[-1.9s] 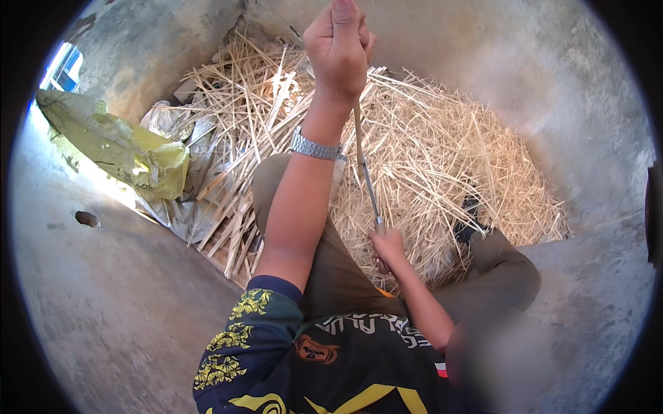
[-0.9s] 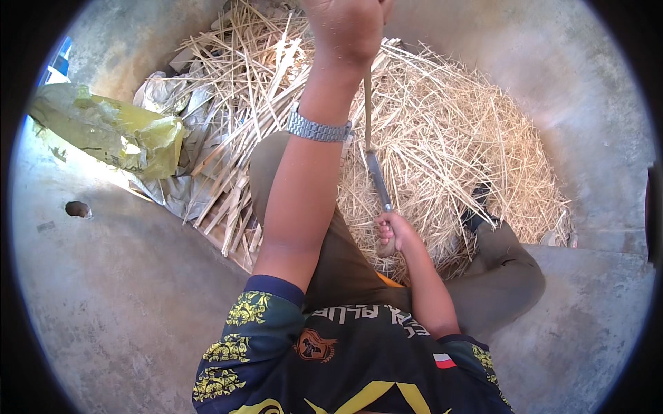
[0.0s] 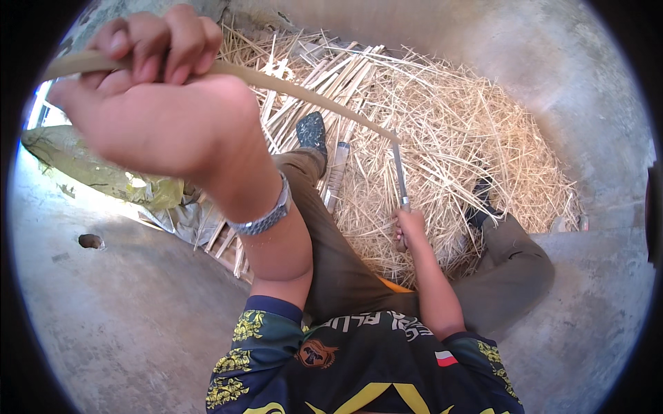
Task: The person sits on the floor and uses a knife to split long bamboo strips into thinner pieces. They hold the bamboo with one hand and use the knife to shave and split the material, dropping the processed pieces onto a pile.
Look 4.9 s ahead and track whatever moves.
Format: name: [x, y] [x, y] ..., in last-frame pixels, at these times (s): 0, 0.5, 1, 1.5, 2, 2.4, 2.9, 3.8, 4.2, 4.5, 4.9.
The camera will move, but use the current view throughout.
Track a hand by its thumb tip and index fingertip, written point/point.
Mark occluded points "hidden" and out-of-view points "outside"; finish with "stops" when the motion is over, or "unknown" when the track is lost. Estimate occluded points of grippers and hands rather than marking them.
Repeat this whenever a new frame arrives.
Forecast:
long bamboo strip: [259, 80] [330, 70] [312, 85] [354, 90] [369, 67] [377, 86] [390, 100] [335, 82] [344, 82] [347, 84] [337, 78]
long steel knife: [401, 184] [402, 183] [402, 192] [405, 182] [403, 169] [398, 151] [407, 173] [414, 163] [392, 184] [470, 153] [405, 163]
left hand: [72, 74]/[129, 53] [125, 15]/outside unknown
right hand: [397, 214]/[399, 217] [395, 213]/[399, 217] [396, 220]/[398, 223] [396, 215]/[399, 218] [395, 205]/[399, 211] [393, 201]/[396, 210] [399, 221]/[401, 231] [406, 228]/[411, 239] [394, 235]/[398, 245] [415, 220]/[414, 229] [414, 227]/[417, 234]

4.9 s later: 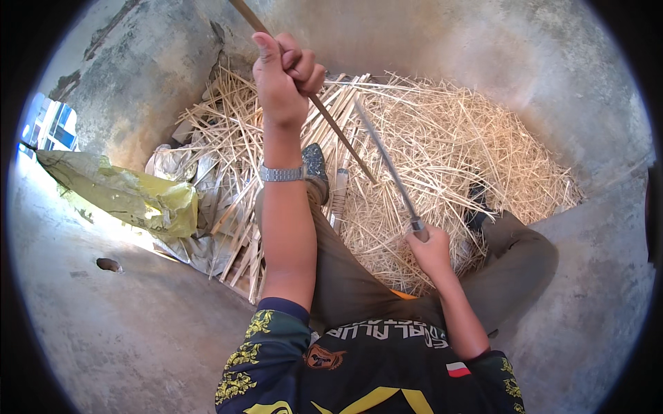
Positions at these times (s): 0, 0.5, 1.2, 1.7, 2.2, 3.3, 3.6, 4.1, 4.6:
long bamboo strip: [320, 107] [333, 109] [347, 114] [330, 109] [339, 119] [329, 115] [317, 114] [237, 169] [313, 109]
long steel knife: [395, 176] [386, 196] [394, 211] [385, 199] [389, 214] [389, 213] [386, 207] [400, 191] [408, 155]
left hand: [249, 36]/[285, 67] [266, 32]/[300, 69] [296, 19]/[323, 57] [272, 28]/[301, 64] [272, 29]/[303, 66] [248, 33]/[279, 62] [229, 42]/[258, 65] [76, 167]/[102, 193] [233, 41]/[275, 67]
right hand: [412, 233]/[415, 240] [402, 246]/[405, 251] [401, 244]/[406, 250] [390, 243]/[397, 250] [389, 240]/[394, 245] [382, 237]/[388, 242] [387, 230]/[390, 235] [389, 223]/[392, 226] [401, 209]/[409, 220]

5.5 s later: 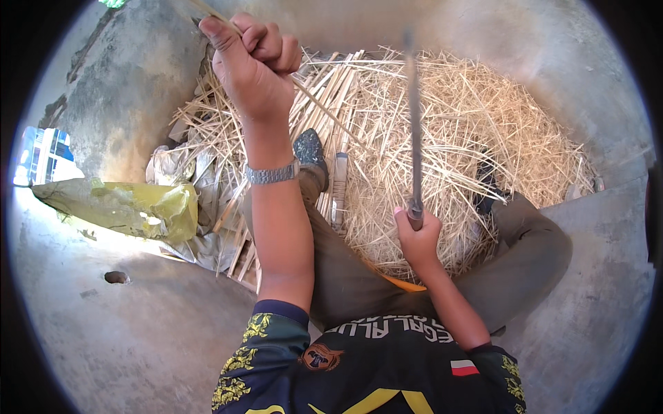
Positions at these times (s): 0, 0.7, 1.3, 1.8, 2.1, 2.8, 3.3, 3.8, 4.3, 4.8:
long bamboo strip: [305, 92] [323, 110] [324, 103] [314, 99] [304, 97] [288, 97] [252, 102] [225, 167] [217, 113] [275, 87]
long steel knife: [416, 140] [381, 183] [388, 188] [377, 168] [384, 184] [376, 175] [392, 183] [400, 189] [401, 182] [401, 175]
left hand: [196, 27]/[250, 49] [263, 12]/[297, 56] [256, 16]/[296, 51] [235, 16]/[275, 46] [222, 25]/[266, 48] [164, 45]/[227, 53] [106, 81]/[171, 78] [35, 242]/[74, 236] [70, 141]/[120, 106] [163, 40]/[219, 50]
right hand: [400, 211]/[404, 225] [397, 219]/[400, 222] [393, 216]/[399, 225] [382, 210]/[387, 217] [392, 216]/[396, 222] [387, 211]/[391, 212] [399, 216]/[403, 218] [405, 215]/[409, 216] [401, 212]/[404, 216] [398, 204]/[401, 209]

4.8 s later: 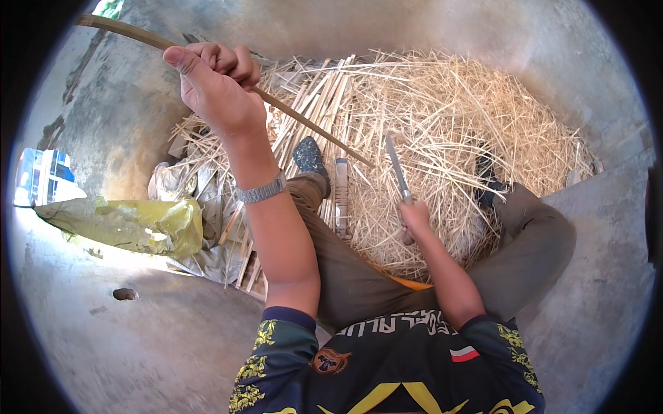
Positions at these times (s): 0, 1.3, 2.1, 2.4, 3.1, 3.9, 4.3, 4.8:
long bamboo strip: [269, 99] [327, 145] [286, 140] [292, 134] [288, 135] [289, 136] [305, 134] [295, 145]
long steel knife: [400, 176] [392, 194] [387, 164] [378, 188] [390, 153] [371, 189] [384, 196] [368, 191]
left hand: [157, 60]/[212, 67] [219, 17]/[248, 13] [191, 67]/[209, 66] [203, 62]/[219, 63] [197, 70]/[225, 69] [200, 71]/[232, 77] [211, 59]/[249, 68] [201, 72]/[238, 79]
right hand: [399, 204]/[402, 209] [397, 230]/[403, 235] [393, 231]/[398, 234] [392, 232]/[398, 238] [394, 226]/[397, 231] [389, 233]/[395, 237] [397, 231]/[402, 236] [386, 227]/[391, 232]

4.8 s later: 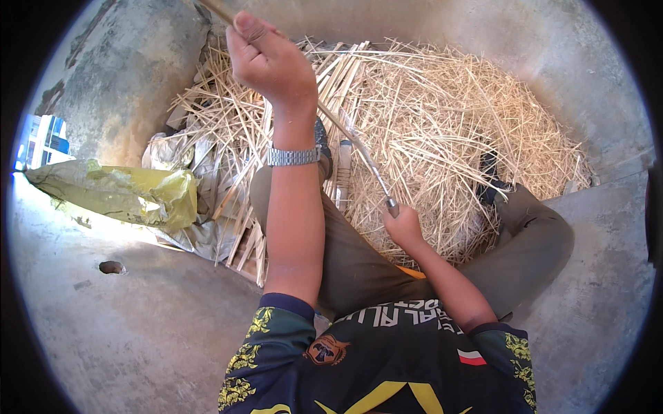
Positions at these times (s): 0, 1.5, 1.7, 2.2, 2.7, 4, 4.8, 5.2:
long bamboo strip: [324, 110] [243, 129] [246, 92] [326, 79] [336, 88] [324, 94] [316, 95] [327, 94]
long steel knife: [376, 174] [398, 167] [409, 177] [390, 150] [399, 152] [424, 133] [395, 158] [409, 181]
left hand: [236, 19]/[272, 35] [40, 211]/[61, 195] [93, 107]/[127, 92] outside/[260, 15] [236, 0]/[271, 15] [227, 13]/[261, 22] [220, 16]/[254, 27] [227, 13]/[260, 25]
right hand: [390, 212]/[395, 217] [399, 201]/[400, 208] [396, 204]/[398, 210] [390, 197]/[392, 204] [395, 203]/[399, 213] [421, 201]/[424, 210] [412, 207]/[416, 213] [417, 207]/[422, 212]

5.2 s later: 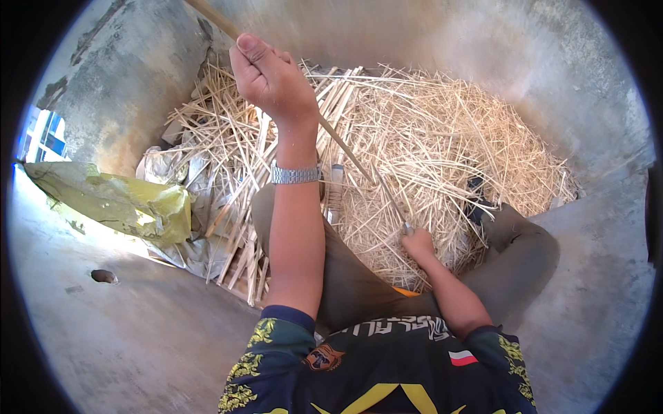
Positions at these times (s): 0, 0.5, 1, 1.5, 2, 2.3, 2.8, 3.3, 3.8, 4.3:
long bamboo strip: [325, 124] [315, 120] [303, 124] [301, 119] [301, 122] [308, 118] [303, 119] [278, 112] [258, 108] [298, 96]
long steel knife: [395, 205] [397, 205] [407, 196] [381, 176] [385, 162] [386, 205] [387, 199] [390, 208] [390, 206] [387, 212]
left hand: [240, 41]/[267, 54] [228, 44]/[257, 57] [210, 59]/[247, 71] [210, 62]/[244, 72] [211, 62]/[245, 71] [217, 57]/[251, 68] [213, 58]/[246, 68] [162, 73]/[199, 73] [153, 96]/[180, 82] [202, 36]/[212, 45]
right hand: [403, 230]/[408, 235] [397, 233]/[399, 240] [399, 230]/[401, 235] [392, 225]/[396, 232] [393, 217]/[393, 220] [396, 233]/[401, 238] [395, 233]/[398, 240] [401, 241]/[404, 245] [398, 238]/[401, 242] [383, 238]/[391, 242]

